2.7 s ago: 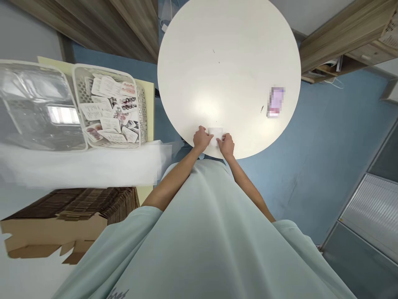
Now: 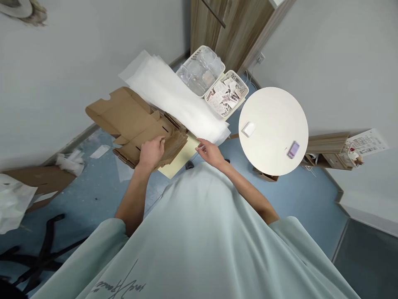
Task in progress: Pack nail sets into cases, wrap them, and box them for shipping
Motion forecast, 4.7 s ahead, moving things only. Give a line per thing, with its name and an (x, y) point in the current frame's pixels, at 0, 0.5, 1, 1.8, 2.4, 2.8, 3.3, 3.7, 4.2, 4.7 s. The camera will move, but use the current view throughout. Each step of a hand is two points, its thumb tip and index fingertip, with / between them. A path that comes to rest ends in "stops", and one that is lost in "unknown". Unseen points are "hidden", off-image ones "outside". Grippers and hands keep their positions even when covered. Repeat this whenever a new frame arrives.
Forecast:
brown cardboard mailer box: (129, 120) (131, 124) (124, 116) (294, 125) (274, 142) (265, 143) stops
left hand: (164, 141)/(166, 138) (166, 145)/(170, 143) (141, 144)/(144, 137) (272, 142)/(283, 141) (260, 154)/(264, 156) (251, 156)/(256, 155) (248, 152)/(250, 149) stops
right hand: (196, 148)/(194, 139) (184, 150)/(177, 143) (184, 153)/(177, 142) (302, 139)/(292, 143) (277, 158)/(275, 160) (268, 161)/(266, 161) (267, 147)/(272, 142) (266, 151)/(270, 144) (263, 146)/(269, 141) (258, 156)/(267, 144)

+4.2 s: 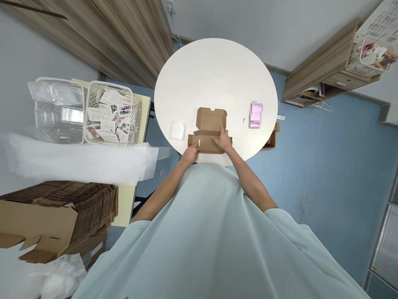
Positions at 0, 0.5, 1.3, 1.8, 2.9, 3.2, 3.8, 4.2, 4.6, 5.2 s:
right hand: (213, 137)/(220, 125) (212, 153)/(218, 131) (214, 150)/(217, 132) (212, 152)/(217, 132) (230, 149)/(229, 151) (221, 149)/(223, 150) (222, 146)/(221, 149) (222, 143)/(221, 146) (218, 142)/(220, 148) (223, 145)/(223, 152)

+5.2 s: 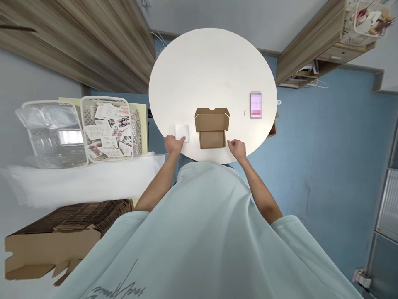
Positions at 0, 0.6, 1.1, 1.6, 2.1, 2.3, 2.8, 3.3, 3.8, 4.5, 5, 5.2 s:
white foam-wrapped nail case: (182, 133) (196, 144) (213, 142) (213, 139) (214, 139) (216, 140) (216, 140) (216, 140) hidden hidden hidden hidden
left hand: (184, 138)/(175, 138) (192, 148)/(185, 144) unknown
right hand: (228, 141)/(229, 147) (220, 141)/(222, 141) (216, 141)/(220, 144) (214, 140)/(216, 142) (218, 137)/(221, 139) (225, 122)/(231, 119) (219, 120)/(225, 110) (224, 125)/(223, 115) (224, 143)/(224, 129) (227, 147)/(226, 142) (228, 144)/(224, 140) (227, 143)/(224, 138)

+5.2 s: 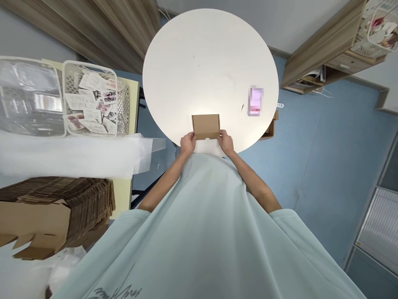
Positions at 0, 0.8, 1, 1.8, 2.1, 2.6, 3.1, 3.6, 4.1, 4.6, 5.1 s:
brown cardboard mailer box: (206, 127) (208, 136) (208, 135) (208, 135) (207, 135) (211, 135) (213, 134) (221, 135) (233, 154) (266, 166) (294, 148)
left hand: (194, 138)/(196, 133) (194, 135)/(196, 137) (195, 135)/(194, 132) (196, 135)/(195, 130) (195, 136)/(195, 130) (201, 142)/(199, 136) (205, 141)/(201, 140) (210, 145)/(204, 140) (225, 167)/(218, 159) (256, 175)/(249, 166) (286, 152)/(277, 147)
right hand: (220, 137)/(217, 131) (222, 133)/(219, 140) (221, 134)/(219, 133) (221, 134)/(220, 130) (220, 135)/(219, 131) (223, 141)/(223, 135) (224, 139)/(226, 139) (236, 142)/(235, 136) (250, 161)/(246, 151) (282, 177)/(278, 167) (310, 159)/(304, 156)

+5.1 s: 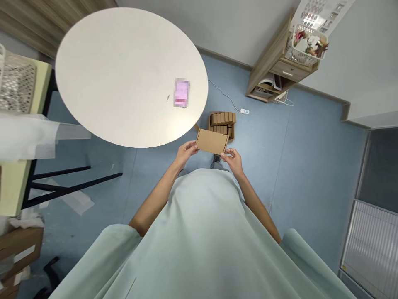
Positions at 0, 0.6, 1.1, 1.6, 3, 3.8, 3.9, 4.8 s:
brown cardboard mailer box: (211, 142) (231, 138) (231, 134) (234, 128) (231, 128) (231, 128) (231, 128) hidden
left hand: (199, 146)/(198, 143) (224, 145)/(220, 142) (230, 139)/(229, 137) (234, 134)/(233, 134) (231, 133)/(232, 135) (243, 122)/(241, 125) (239, 121)/(237, 124) (94, 163)/(112, 152)
right hand: (221, 154)/(226, 153) (235, 145)/(240, 144) (230, 142)/(235, 141) unknown

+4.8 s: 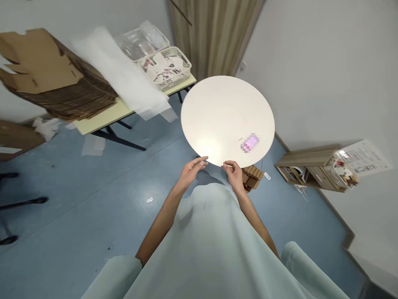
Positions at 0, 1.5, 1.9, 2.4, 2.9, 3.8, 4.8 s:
card of dark press-on nails: hidden hidden hidden (155, 60) (187, 89) (194, 86) (193, 87)
left hand: (205, 160)/(210, 158) (159, 74)/(160, 70) (158, 75)/(163, 77) (156, 60)/(159, 65) (190, 81)/(190, 88) (191, 76)/(200, 97) (193, 74)/(200, 84)
right hand: (224, 164)/(224, 163) (169, 81)/(174, 89) (170, 87)/(175, 95) (175, 84)/(178, 91) (189, 89)/(191, 100) (203, 76)/(201, 92) (184, 83)/(184, 94)

